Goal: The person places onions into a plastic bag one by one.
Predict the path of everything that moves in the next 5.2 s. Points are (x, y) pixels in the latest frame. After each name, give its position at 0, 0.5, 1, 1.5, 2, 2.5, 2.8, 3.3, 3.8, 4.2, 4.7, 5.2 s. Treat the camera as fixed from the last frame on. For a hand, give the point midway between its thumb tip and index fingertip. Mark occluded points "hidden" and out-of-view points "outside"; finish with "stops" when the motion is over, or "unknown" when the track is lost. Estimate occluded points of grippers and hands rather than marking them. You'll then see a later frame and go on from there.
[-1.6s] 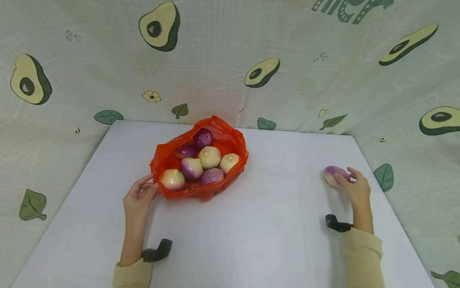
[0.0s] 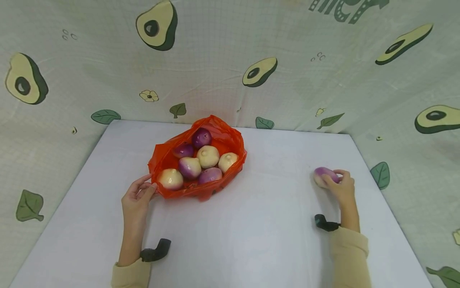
purple and white onion: (324, 177) (312, 178) (299, 178) (284, 179) (270, 172) (256, 155) (241, 150) (221, 145) (215, 144) (217, 144) (217, 142) (213, 146)
right hand: (335, 175) (322, 176) (307, 177) (292, 178) (277, 173) (260, 156) (244, 149) (221, 143) (216, 140) (219, 143) (221, 141) (214, 150)

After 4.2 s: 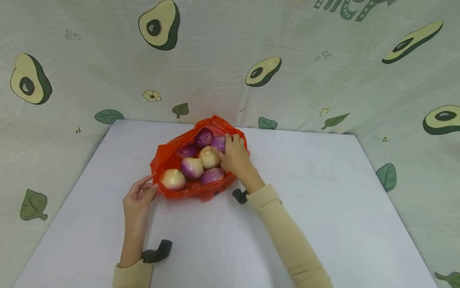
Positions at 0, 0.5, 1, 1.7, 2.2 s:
left hand: (152, 181) (152, 181) (152, 181) (149, 179) (149, 167)
right hand: (222, 143) (224, 141) (217, 150) (215, 154) (232, 153)

